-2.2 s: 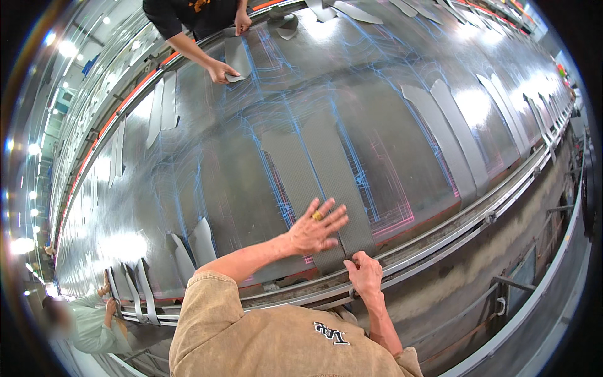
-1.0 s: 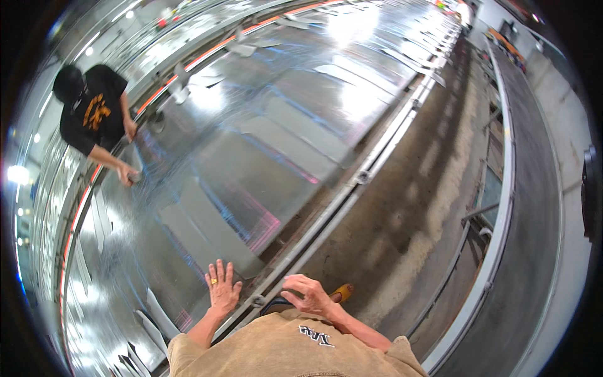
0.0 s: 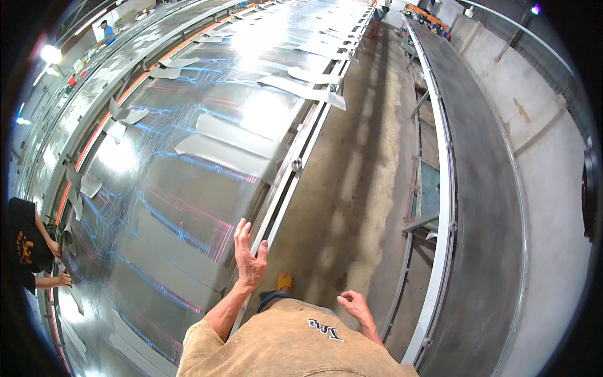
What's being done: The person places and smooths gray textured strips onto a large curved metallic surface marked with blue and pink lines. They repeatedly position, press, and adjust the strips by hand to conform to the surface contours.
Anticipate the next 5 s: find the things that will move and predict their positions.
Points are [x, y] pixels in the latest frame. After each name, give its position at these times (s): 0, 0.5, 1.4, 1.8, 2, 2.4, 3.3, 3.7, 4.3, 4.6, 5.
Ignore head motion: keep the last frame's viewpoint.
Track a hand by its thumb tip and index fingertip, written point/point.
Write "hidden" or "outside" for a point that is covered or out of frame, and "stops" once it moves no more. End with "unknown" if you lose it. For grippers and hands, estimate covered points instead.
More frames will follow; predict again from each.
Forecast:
long gray textured strip: [301, 90] [301, 90] [304, 94] [298, 91] [284, 96] [276, 96] [274, 99] [274, 102] stops
left hand: [262, 244]/[248, 225] [272, 187]/[264, 180] [295, 100]/[303, 103] [254, 89]/[253, 92] [241, 88]/[240, 90] [237, 85]/[235, 88] [233, 91]/[231, 94] stops
right hand: [338, 298]/[341, 296] [356, 195]/[357, 196] [342, 93]/[342, 95] [343, 81]/[343, 82] [330, 90]/[330, 92] [319, 98]/[321, 99] [317, 99]/[324, 101] stops

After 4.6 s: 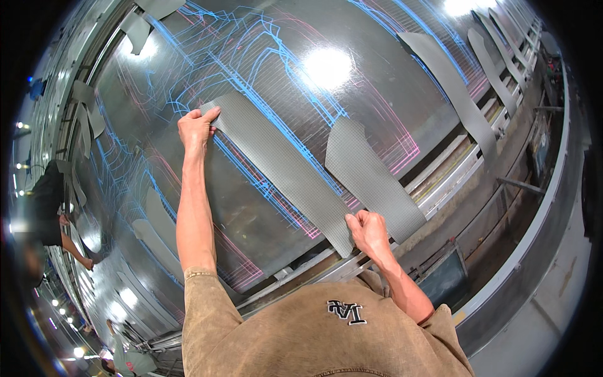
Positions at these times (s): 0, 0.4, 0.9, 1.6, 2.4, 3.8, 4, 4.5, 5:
left hand: [217, 109]/[210, 116] [217, 108]/[208, 114] [216, 109]/[208, 114] [220, 109]/[214, 116] [232, 110]/[217, 98] [318, 176]/[297, 140] [340, 210]/[328, 173] [274, 139]/[247, 107] [247, 128]/[217, 110]

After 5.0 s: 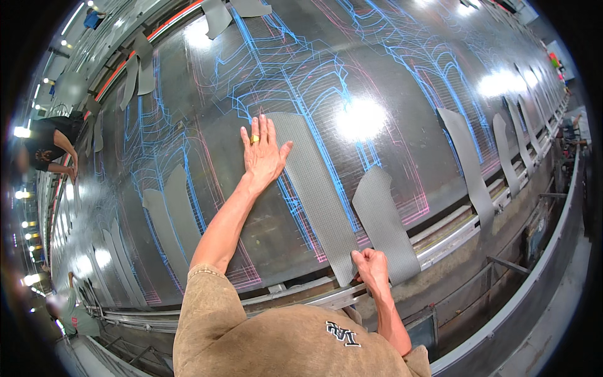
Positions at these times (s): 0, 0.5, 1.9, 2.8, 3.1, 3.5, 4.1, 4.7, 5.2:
long gray textured strip: [384, 224] [384, 224] [383, 227] [397, 250] [372, 204] [355, 176] stops
left hand: [294, 146]/[273, 121] [347, 260]/[343, 223] [342, 198]/[336, 187] [372, 198]/[368, 194] [341, 133]/[337, 131] [319, 100]/[316, 98] stops
right hand: [355, 251]/[361, 266] [354, 251]/[364, 255] [407, 272]/[415, 266] [420, 289]/[421, 287] [394, 255]/[396, 248] [382, 235]/[383, 233] [383, 239]/[389, 241] [384, 238]/[394, 241] [385, 238]/[395, 239]

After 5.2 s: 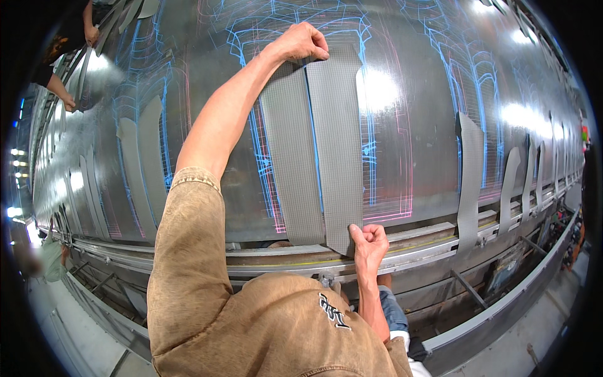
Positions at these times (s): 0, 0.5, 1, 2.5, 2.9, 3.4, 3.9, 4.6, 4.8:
left hand: [325, 58]/[322, 53] [321, 58]/[318, 53] [320, 60]/[318, 56] [307, 70]/[298, 73] stops

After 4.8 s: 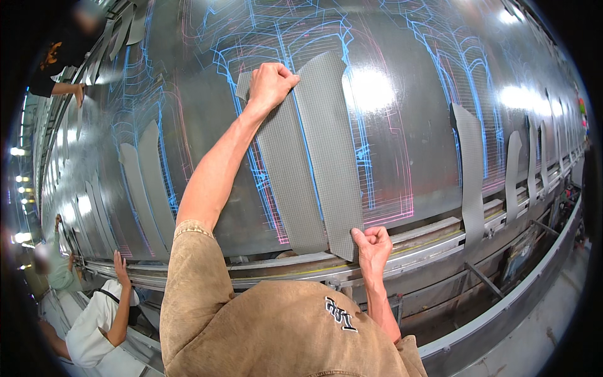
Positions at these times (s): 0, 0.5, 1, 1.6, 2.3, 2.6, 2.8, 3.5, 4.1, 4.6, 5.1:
left hand: [298, 79]/[289, 82] [328, 135]/[330, 100] [336, 155]/[345, 122] [329, 136]/[336, 103] [335, 245]/[360, 237] [341, 188]/[350, 155] [355, 117]/[348, 82] [371, 174]/[357, 136] [371, 199]/[360, 161] [373, 200]/[364, 161] [348, 224]/[359, 194]
right hand: [356, 230]/[366, 236] [357, 229]/[365, 235] [356, 229]/[365, 235] [356, 229]/[366, 231] [360, 236]/[367, 236] [367, 234]/[372, 236] [366, 233]/[371, 236] [368, 228]/[371, 229] [364, 222]/[370, 220] [372, 227]/[374, 223] [473, 258]/[473, 257]

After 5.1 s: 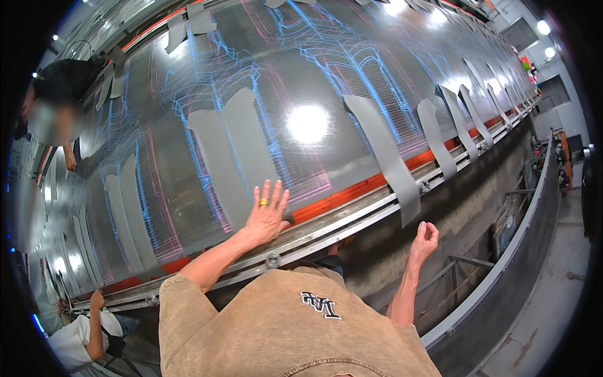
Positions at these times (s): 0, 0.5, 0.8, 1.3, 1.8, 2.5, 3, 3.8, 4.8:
long gray textured strip: [387, 156] [379, 158] [384, 162] [399, 182] [356, 138] [361, 127] [361, 125] [351, 128] [349, 127]
left hand: [284, 218]/[286, 189] [320, 218]/[311, 197] [368, 182]/[361, 183] [367, 138]/[366, 137] [321, 85]/[317, 85] [331, 73]/[325, 76] [322, 76]/[317, 78] [318, 73]/[308, 74] [317, 73]/[307, 73]
right hand: [421, 221]/[424, 222] [403, 205]/[405, 199] [406, 207]/[404, 206] [429, 232]/[432, 233] [399, 188]/[398, 187] [395, 175]/[394, 177] [397, 171]/[397, 178] [392, 171]/[395, 178] [390, 171]/[398, 180]

